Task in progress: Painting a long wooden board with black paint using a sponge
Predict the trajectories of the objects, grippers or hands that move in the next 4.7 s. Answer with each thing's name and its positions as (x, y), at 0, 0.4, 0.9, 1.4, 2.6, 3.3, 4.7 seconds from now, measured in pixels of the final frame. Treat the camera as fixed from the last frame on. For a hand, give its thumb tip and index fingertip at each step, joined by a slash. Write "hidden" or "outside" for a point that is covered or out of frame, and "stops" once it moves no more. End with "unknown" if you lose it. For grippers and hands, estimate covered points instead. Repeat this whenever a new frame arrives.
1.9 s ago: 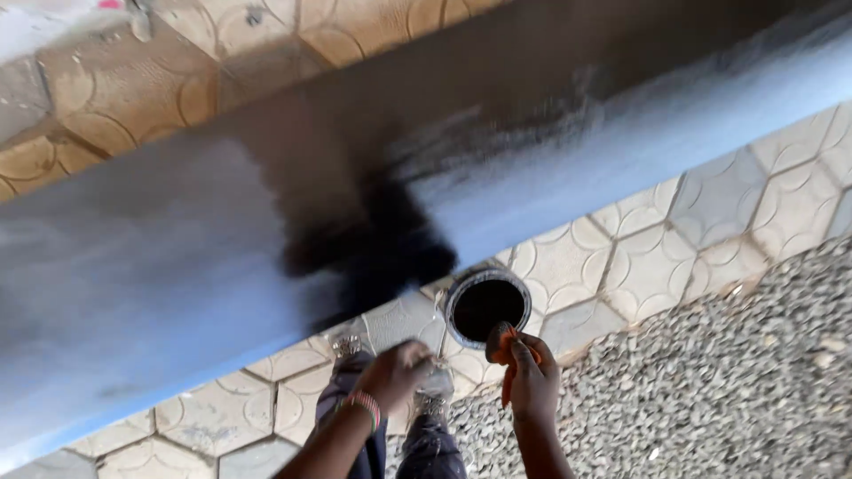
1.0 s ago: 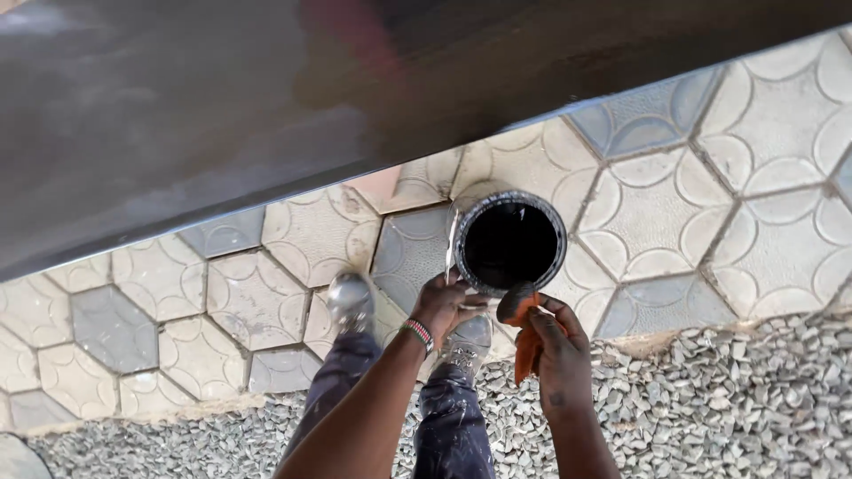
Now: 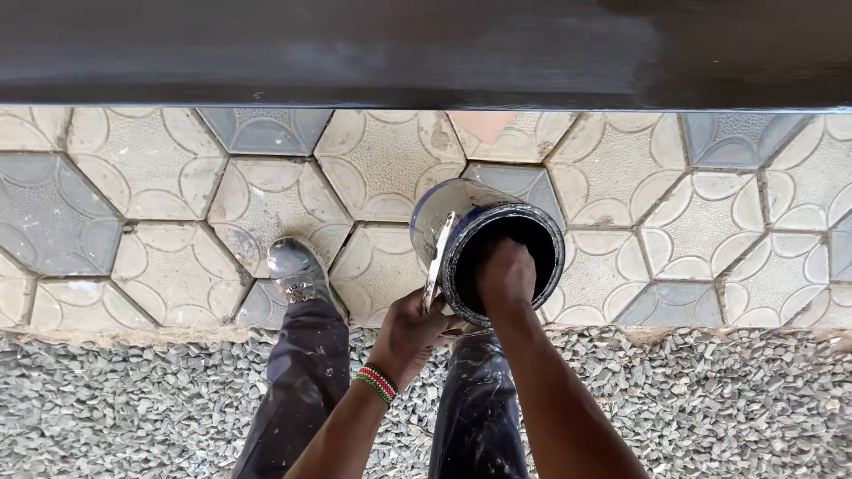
open can of black paint: (489, 251) (469, 247) (454, 244) (448, 243) (433, 234) (453, 215) (449, 197)
orange paint-soaked sponge: (505, 255) (476, 266) (472, 272) hidden (444, 266) (453, 244) (602, 90)
left hand: (447, 323)/(458, 284) (430, 316)/(443, 291) (419, 308)/(426, 297) (412, 307)/(425, 292) (398, 293)/(411, 280) (404, 269)/(416, 244) (183, 159)/(212, 144)
right hand: (498, 266)/(499, 271) (479, 246)/(481, 253) (474, 258)/(471, 267) (482, 259)/(485, 257) (433, 251)/(434, 250) (462, 224)/(456, 235) (597, 96)/(596, 89)

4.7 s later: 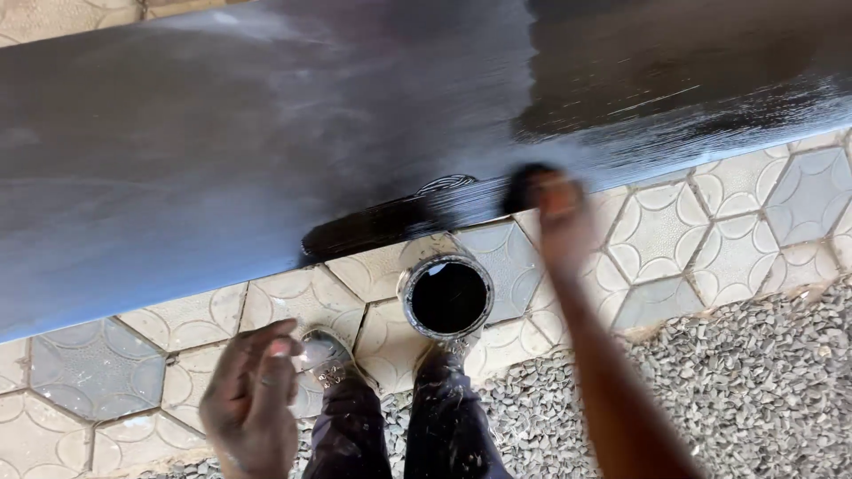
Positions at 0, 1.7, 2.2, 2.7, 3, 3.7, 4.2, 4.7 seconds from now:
orange paint-soaked sponge: (538, 189) hidden (414, 194) (573, 153) (177, 224) (447, 293) (434, 301) (436, 318)
left hand: (279, 350)/(291, 331) (237, 138)/(282, 162) (208, 95)/(263, 131) (175, 104)/(242, 143) (132, 139)/(225, 171) (393, 304)/(409, 313) (365, 291)/(383, 301) (367, 286)/(387, 305)
right hand: (536, 194)/(533, 188) (293, 270)/(295, 264) (410, 218)/(407, 211) (570, 161)/(561, 151) (213, 253)/(230, 268) (445, 292)/(443, 306) (440, 302)/(441, 310) (451, 310)/(450, 314)

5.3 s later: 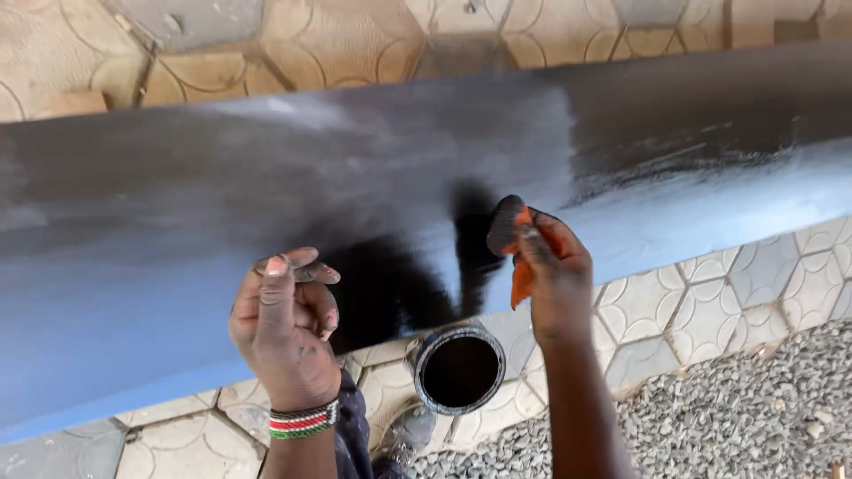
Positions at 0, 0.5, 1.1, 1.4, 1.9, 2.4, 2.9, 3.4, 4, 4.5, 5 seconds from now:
orange paint-soaked sponge: (511, 236) (395, 262) (436, 253) (437, 226) (466, 188) (479, 176) (503, 156) (512, 126) (320, 138) (691, 119) (459, 394)
left hand: (276, 262)/(309, 262) (246, 187)/(271, 180) (245, 162)/(284, 168) (224, 134)/(267, 141) (215, 125)/(255, 130) (197, 135)/(244, 144) (206, 133)/(252, 138) (167, 138)/(203, 133) (178, 143)/(240, 135) (462, 328)/(453, 374) (409, 399)/(412, 395)
right hand: (515, 236)/(515, 223) (409, 260)/(404, 243) (442, 257)/(434, 246) (445, 241)/(441, 236) (470, 209)/(465, 202) (479, 192)/(472, 187) (489, 169)/(490, 162) (497, 143)/(491, 140) (345, 126)/(365, 131) (689, 115)/(710, 118) (460, 401)/(452, 389)

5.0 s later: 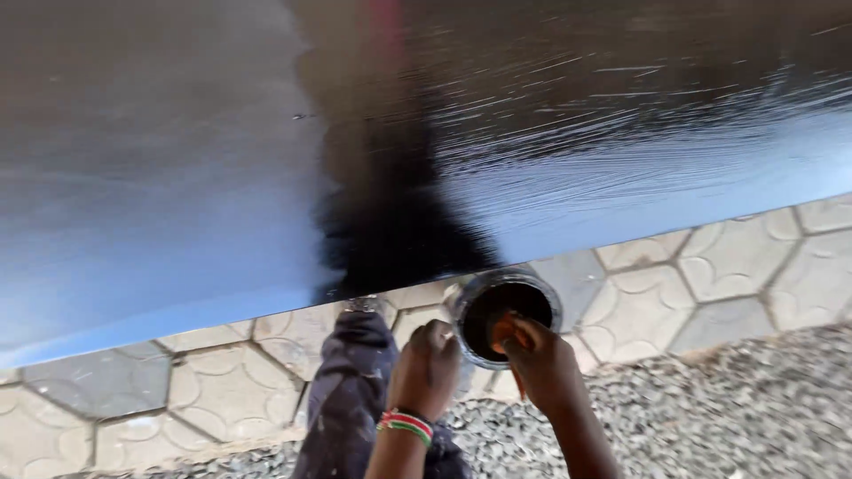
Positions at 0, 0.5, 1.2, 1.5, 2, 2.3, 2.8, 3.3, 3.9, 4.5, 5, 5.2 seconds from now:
open can of black paint: (503, 315) (503, 315) (503, 315) (490, 312) (468, 310) (412, 326) (346, 353) (320, 349) (317, 347) (300, 348) (290, 344) (241, 369)
orange paint-soaked sponge: (507, 334) (464, 204) (468, 347) (516, 374) (484, 392) (426, 330) (380, 324) (371, 336) (361, 351) (341, 365) (278, 387) (237, 392)
left hand: (448, 336)/(452, 332) (276, 323)/(298, 307) (401, 327)/(403, 332) (428, 332)/(433, 281) (422, 365)/(424, 350) (372, 389)/(376, 364) (317, 419)/(333, 385) (302, 414)/(315, 378) (295, 409)/(314, 378) (281, 404)/(304, 376) (273, 390)/(294, 355) (222, 394)/(230, 367)
right hand: (507, 342)/(498, 328) (461, 222)/(479, 187) (481, 331)/(469, 320) (533, 372)/(527, 385) (498, 391)/(487, 380) (419, 344)/(426, 324) (385, 335)/(389, 331) (357, 331)/(364, 327) (361, 335)/(369, 336) (344, 339)/(345, 348) (290, 352)/(292, 354) (244, 383)/(239, 359)

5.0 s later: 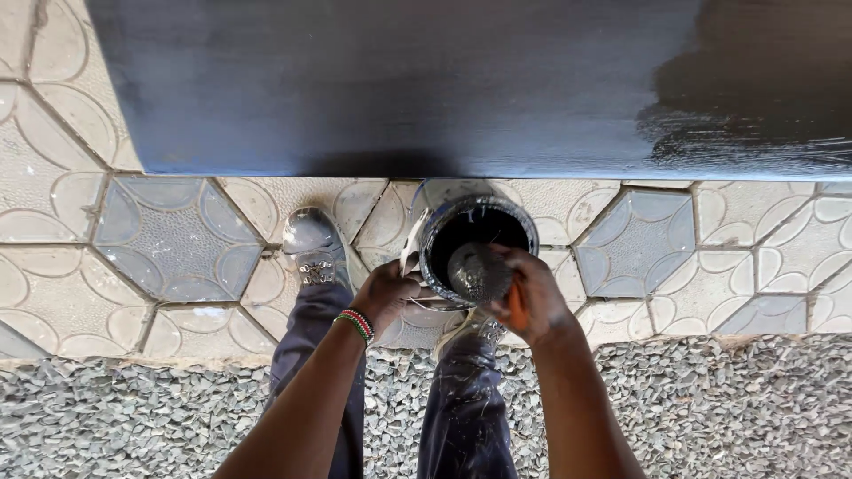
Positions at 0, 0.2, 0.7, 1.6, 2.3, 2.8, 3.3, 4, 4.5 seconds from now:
orange paint-soaked sponge: (485, 277) (504, 260) (508, 155) (196, 172) (417, 156) (736, 135) (252, 120) outside (458, 271)
left hand: (423, 291)/(428, 264) (408, 278)/(385, 260) outside outside outside outside outside unknown
right hand: (514, 241)/(500, 247) (525, 249)/(506, 227) (475, 152)/(481, 132) (191, 218)/(190, 167) (420, 161)/(414, 168) (704, 146)/(691, 139) (251, 152)/(246, 139) outside (455, 275)/(459, 265)

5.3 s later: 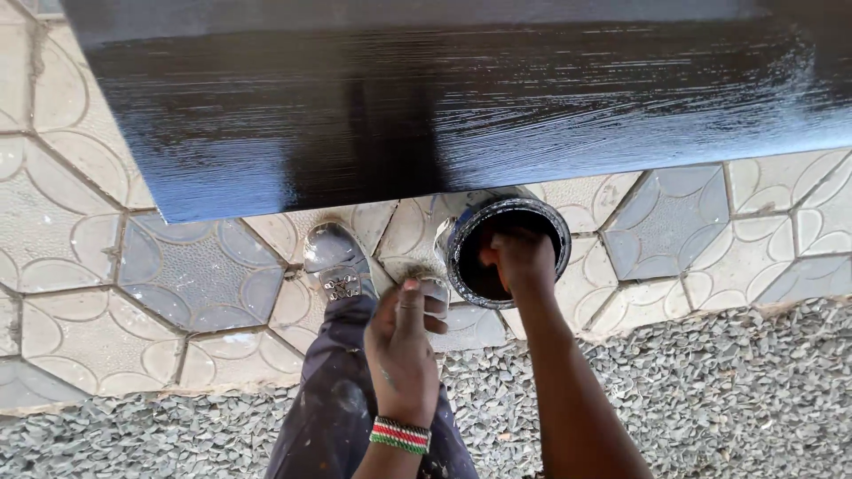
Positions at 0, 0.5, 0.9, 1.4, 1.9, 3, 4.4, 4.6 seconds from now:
orange paint-soaked sponge: (487, 253) (501, 272) (478, 273) (472, 276) (493, 287) (495, 261) (491, 301) (489, 291)
left hand: (408, 284)/(436, 292) (377, 274)/(408, 275) (401, 270)/(412, 268) (398, 290)/(427, 282) stops
right hand: (499, 250)/(486, 260) (501, 270)/(497, 279) (469, 281)/(478, 267) (474, 281)/(469, 269) (504, 291)/(500, 280) (501, 255)/(508, 249) (499, 287)/(489, 298) (496, 294)/(492, 282)

